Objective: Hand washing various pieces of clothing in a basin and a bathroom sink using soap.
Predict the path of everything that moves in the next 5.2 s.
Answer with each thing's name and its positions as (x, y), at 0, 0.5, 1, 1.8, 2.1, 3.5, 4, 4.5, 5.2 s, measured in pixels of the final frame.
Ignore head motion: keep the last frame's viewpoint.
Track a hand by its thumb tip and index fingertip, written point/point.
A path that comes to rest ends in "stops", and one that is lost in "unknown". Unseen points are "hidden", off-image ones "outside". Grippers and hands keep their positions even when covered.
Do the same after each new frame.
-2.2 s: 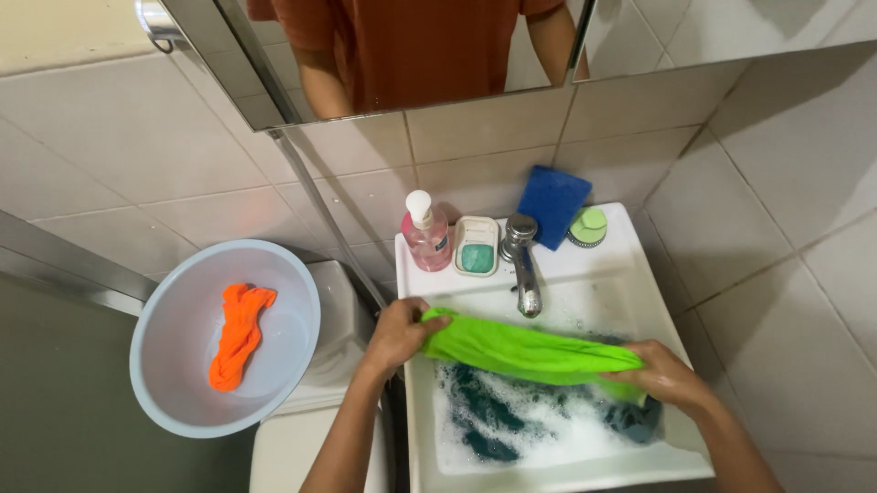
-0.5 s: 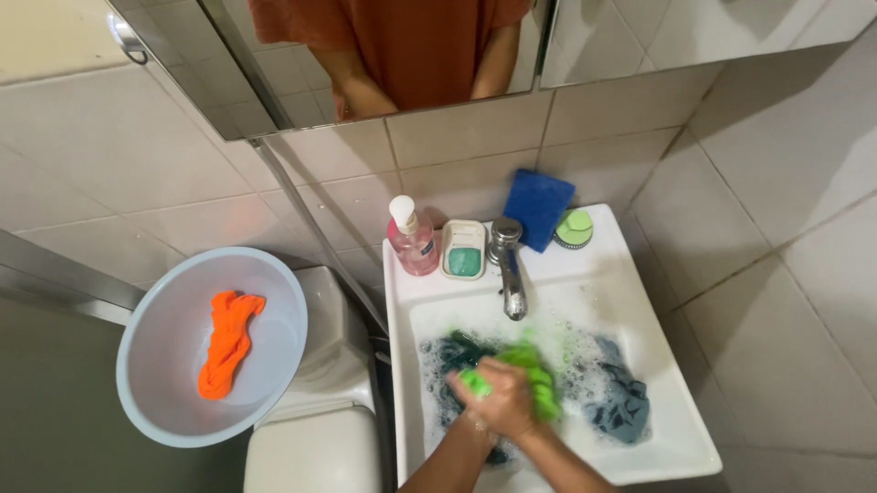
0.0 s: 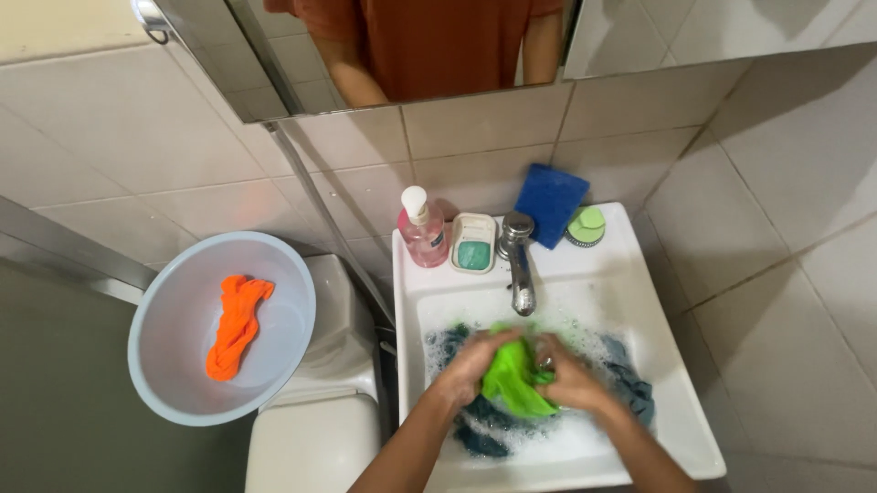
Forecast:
bright green cloth: (514, 377) (517, 377) (512, 391) (499, 354) (498, 387) (512, 365) (504, 334) (539, 358) (506, 358)
left hand: (510, 326)/(518, 337) (497, 338)/(517, 349) (510, 341)/(531, 362) (471, 318)/(489, 325) (494, 338)/(506, 350) (457, 332)/(447, 335) (462, 319)/(471, 282) (508, 351)/(502, 320) (457, 318)/(473, 323)
right hand: (530, 387)/(530, 349) (480, 359)/(489, 366) (510, 329)/(517, 347) (517, 356)/(510, 346) (485, 340)/(494, 346) (564, 360)/(563, 344) (535, 330)/(509, 299) (572, 364)/(565, 341) (495, 364)/(482, 362)

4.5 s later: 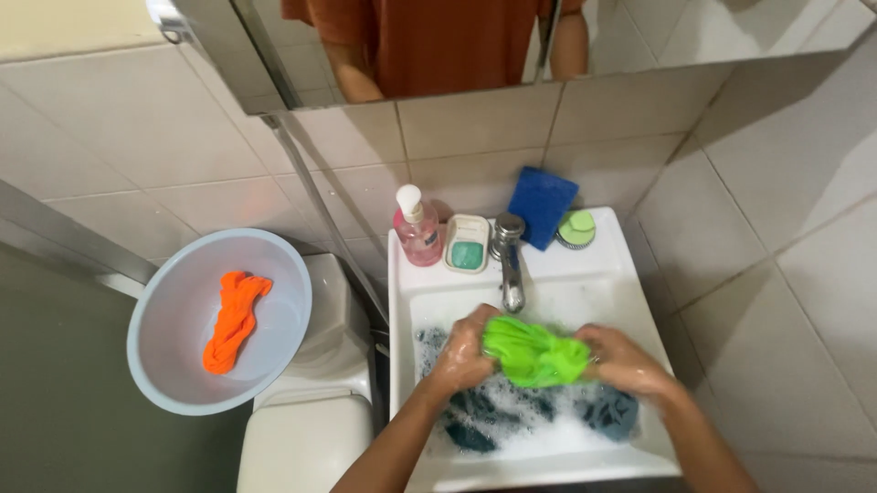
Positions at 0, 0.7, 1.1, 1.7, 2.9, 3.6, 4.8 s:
bright green cloth: (534, 353) (500, 357) (473, 371) (484, 381) (482, 349) (220, 302) (220, 302)
bright green cloth: hidden (557, 340) (557, 340) (557, 340) (557, 340) (557, 340) (633, 279)
left hand: (504, 349)/(499, 319) (455, 317)/(471, 323) (447, 323)/(458, 314) (485, 318)/(487, 339) (468, 291)/(472, 309) (279, 297)/(248, 286) (500, 347)/(497, 328)
right hand: (568, 363)/(562, 341) (492, 363)/(479, 362) (473, 358)/(451, 375) (467, 388)/(466, 387) (479, 367)/(470, 367) (541, 323)/(547, 294) (765, 192)/(766, 217)

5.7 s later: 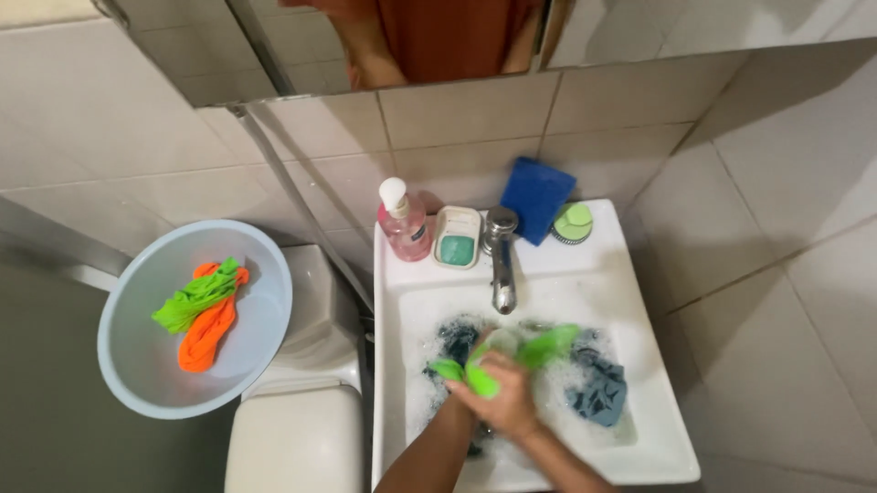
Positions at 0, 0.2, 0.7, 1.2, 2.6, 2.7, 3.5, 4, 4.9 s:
bright green cloth: (500, 362) (503, 377) (485, 371) (494, 389) (468, 359) (484, 382) (474, 365) (494, 368) (501, 398)
left hand: (490, 328)/(507, 339) (509, 346)/(522, 362) (473, 330)/(503, 339) (501, 348)/(520, 366) (478, 352)/(493, 361) (485, 349)/(507, 359) (481, 330)/(492, 336) (501, 330)/(518, 339) (510, 341)/(520, 359)
right hand: (468, 376)/(480, 362) (493, 351)/(503, 350) (477, 347)/(492, 352) (494, 331)/(501, 337) (467, 364)/(470, 366) (495, 352)/(496, 349) (451, 381)/(470, 353) (506, 336)/(509, 334) (490, 338)/(499, 349)

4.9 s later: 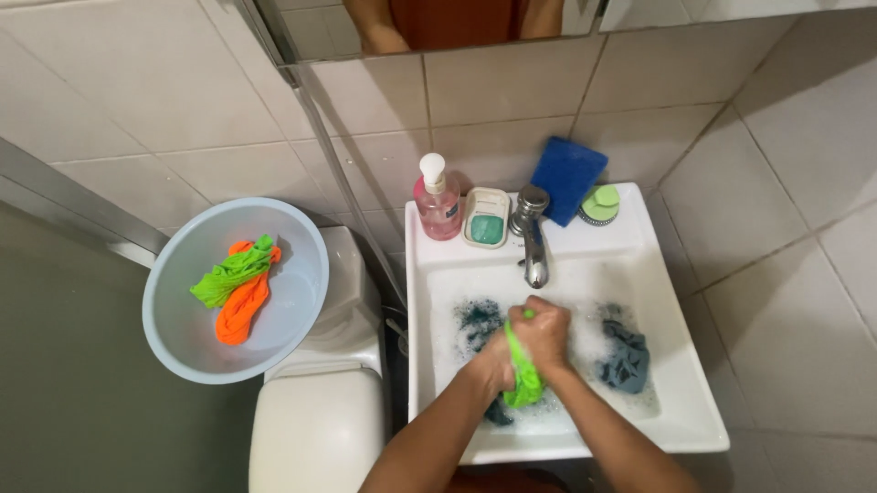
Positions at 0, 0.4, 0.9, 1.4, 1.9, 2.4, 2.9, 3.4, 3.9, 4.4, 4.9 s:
bright green cloth: (521, 367) (529, 350) (507, 332) (544, 352) (527, 315) (520, 313) (571, 319) (549, 331) (536, 332) (524, 323) (492, 331)
left hand: (530, 315)/(539, 331) (540, 323)/(550, 332) (492, 313)/(513, 318) (525, 291)/(543, 308) (493, 311)/(489, 282) (535, 335)/(524, 292) (567, 318)/(582, 306) (508, 349)/(504, 296) (539, 336)/(540, 314) (490, 269)/(498, 279) (498, 296)/(499, 290)
right hand: (513, 308)/(521, 319) (572, 293)/(572, 305) (510, 326)/(520, 326) (547, 322)/(550, 326) (541, 340)/(549, 287) (552, 328)/(544, 300) (544, 361)/(553, 306) (565, 343)/(555, 310) (536, 383)/(546, 302) (515, 340)/(498, 330) (476, 337)/(473, 338)

